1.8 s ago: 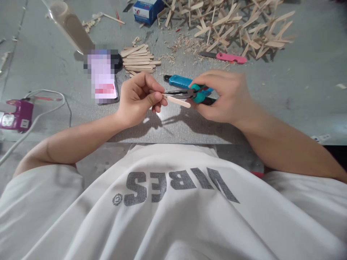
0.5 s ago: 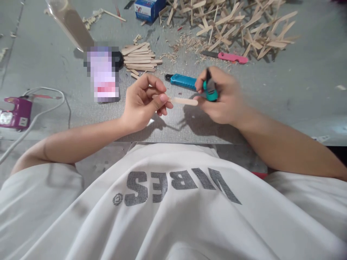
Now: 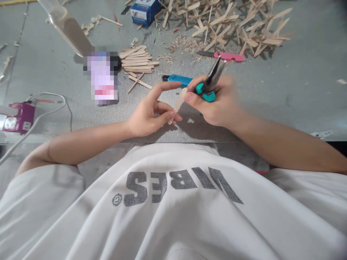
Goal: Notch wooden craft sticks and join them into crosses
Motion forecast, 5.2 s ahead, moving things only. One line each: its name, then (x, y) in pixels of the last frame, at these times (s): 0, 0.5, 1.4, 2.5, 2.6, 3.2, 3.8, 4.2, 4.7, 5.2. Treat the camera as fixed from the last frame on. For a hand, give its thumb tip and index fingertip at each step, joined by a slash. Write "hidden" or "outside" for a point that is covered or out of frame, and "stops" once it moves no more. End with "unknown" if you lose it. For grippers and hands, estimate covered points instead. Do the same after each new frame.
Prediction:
wooden craft stick: (178, 106) (173, 98) (160, 92) (161, 89) (163, 87) (170, 83) (173, 85) (172, 85) (170, 87) (165, 98)
needle-nose pliers with teal and black handles: (207, 87) (198, 91) (187, 96) (188, 97) (188, 97) (189, 97) (189, 100) (193, 97) (196, 97) (193, 100)
left hand: (177, 114)/(177, 89) (172, 111)/(173, 72) (166, 94)/(155, 67) (159, 70)/(149, 86) (159, 70)/(148, 85) (164, 74)/(147, 87) (168, 79)/(148, 93) (169, 76)/(148, 91) (172, 80)/(151, 92) (174, 89)/(157, 101)

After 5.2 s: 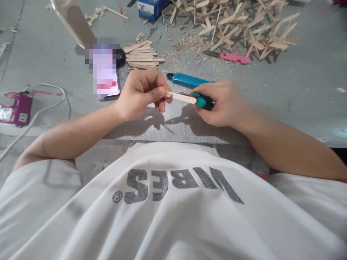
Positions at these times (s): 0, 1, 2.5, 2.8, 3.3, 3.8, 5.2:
wooden craft stick: (171, 95) (170, 82) (176, 90) (175, 93) (172, 96) (171, 98) (172, 85)
needle-nose pliers with teal and black handles: (197, 100) (196, 93) (196, 99) (197, 100) (197, 100) (196, 101) (197, 92)
left hand: (182, 86)/(162, 98) (176, 72)/(159, 94) (177, 86)/(163, 95) (176, 91)/(164, 98) (179, 93)/(162, 100) (182, 96)/(162, 101) (169, 81)/(159, 91)
right hand: (194, 109)/(187, 103) (184, 106)/(187, 103) (185, 110)/(181, 106) (185, 111)/(183, 107) (189, 111)/(183, 107) (186, 112)/(184, 107) (191, 99)/(184, 94)

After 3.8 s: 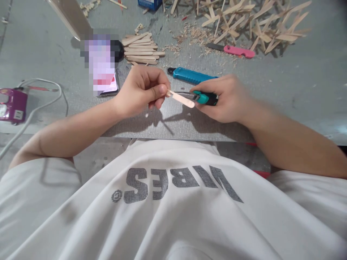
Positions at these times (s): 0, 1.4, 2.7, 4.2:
wooden craft stick: (171, 94) (172, 80) (171, 88) (171, 95)
needle-nose pliers with teal and black handles: (198, 97) (198, 87) (198, 92) (198, 95)
left hand: (183, 92)/(162, 97) (169, 76)/(158, 86) (170, 84)/(158, 90) (178, 87)/(157, 96)
right hand: (187, 109)/(185, 104) (192, 95)/(185, 90) (194, 99)/(187, 97) (195, 103)/(185, 98)

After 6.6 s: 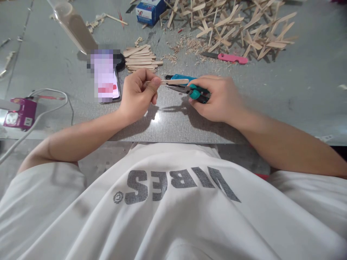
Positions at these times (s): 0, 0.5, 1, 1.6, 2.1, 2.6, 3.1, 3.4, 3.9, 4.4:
wooden craft stick: (164, 82) (166, 87) (166, 89) (167, 91) (166, 90) (167, 91) (168, 87) (168, 89) (169, 94) (169, 94)
needle-nose pliers with teal and black handles: (192, 92) (193, 93) (193, 95) (193, 97) (194, 96) (194, 95) (193, 94) (194, 96) (194, 98) (195, 100)
left hand: (163, 76)/(151, 87) (162, 81)/(153, 91) (164, 82)/(154, 92) (165, 87)/(156, 93) (163, 83)/(155, 93) (164, 72)/(148, 85) (166, 78)/(153, 90) (169, 78)/(154, 91) (173, 85)/(155, 95) (172, 84)/(157, 95)
right hand: (189, 100)/(182, 95) (186, 103)/(185, 100) (188, 103)/(183, 101) (186, 106)/(184, 103) (191, 108)/(191, 102) unknown

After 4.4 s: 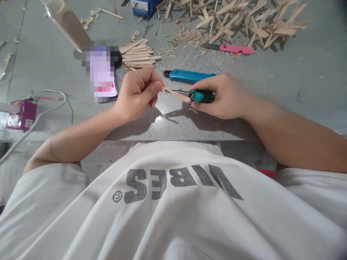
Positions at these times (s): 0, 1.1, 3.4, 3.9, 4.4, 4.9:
wooden craft stick: (167, 91) (169, 89) (168, 94) (168, 94) (161, 86) (170, 90)
left hand: (169, 80)/(155, 92) (169, 81)/(153, 95) (166, 87)/(160, 97) (168, 86)/(159, 97) (159, 80)/(151, 93) (164, 87)/(158, 98)
right hand: (186, 108)/(186, 104) (185, 113)/(190, 108) (190, 108)/(190, 107) (193, 107)/(195, 106) (188, 111)/(191, 104) (189, 105)/(186, 103)

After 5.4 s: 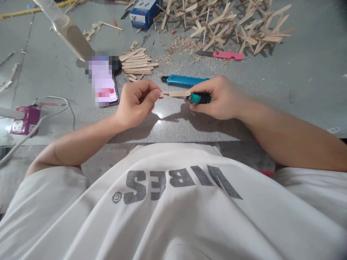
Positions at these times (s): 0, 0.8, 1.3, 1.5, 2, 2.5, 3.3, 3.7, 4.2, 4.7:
wooden craft stick: (166, 95) (168, 86) (159, 76) (159, 76) (161, 82) (162, 83) (163, 80) (164, 83) (166, 88) (167, 89)
needle-nose pliers with teal and black handles: (192, 97) (191, 94) (191, 88) (192, 88) (191, 88) (191, 88) (193, 87) (193, 89) (193, 92) (193, 92)
left hand: (163, 90)/(155, 99) (158, 89)/(160, 98) (147, 79)/(149, 87) (147, 82)/(150, 87) (153, 86)/(155, 89) (153, 86)/(155, 89) (157, 89)/(160, 92) (158, 91)/(158, 95) (159, 91)/(157, 97) (160, 92)/(160, 97)
right hand: (186, 110)/(186, 106) (186, 106)/(189, 102) (188, 97)/(186, 92) (189, 99)/(183, 92) (191, 99)/(184, 90) (191, 100)/(184, 89) (190, 97)/(185, 92) (190, 97)/(184, 94) (190, 101)/(184, 97) (190, 102)/(184, 97)

